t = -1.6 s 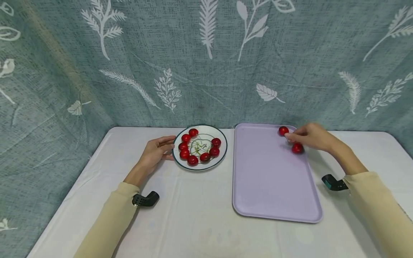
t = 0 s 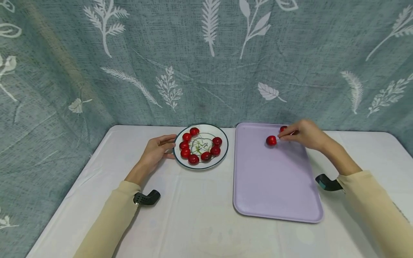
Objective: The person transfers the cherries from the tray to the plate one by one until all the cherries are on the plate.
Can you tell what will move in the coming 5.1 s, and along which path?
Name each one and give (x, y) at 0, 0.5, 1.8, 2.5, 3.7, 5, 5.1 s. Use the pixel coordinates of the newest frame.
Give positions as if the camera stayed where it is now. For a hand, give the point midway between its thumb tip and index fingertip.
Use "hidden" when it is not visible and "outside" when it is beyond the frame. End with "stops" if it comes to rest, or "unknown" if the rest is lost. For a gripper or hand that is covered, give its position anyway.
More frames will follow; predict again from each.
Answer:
red cherry with stem: (271, 141) (256, 134) (228, 126) (209, 122) (203, 129) stops
right hand: (269, 139) (255, 134) (224, 127) (206, 126) (198, 135) (228, 125) (233, 125)

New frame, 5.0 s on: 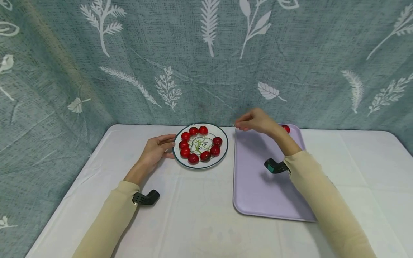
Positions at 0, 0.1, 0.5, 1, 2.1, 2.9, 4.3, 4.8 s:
red cherry with stem: (285, 129) (285, 129) (285, 129) (285, 129) (278, 126) (244, 117) (215, 123) (210, 135)
right hand: (227, 124) (233, 125) (255, 125) (276, 132) (268, 135) (240, 124) (206, 128) (203, 130)

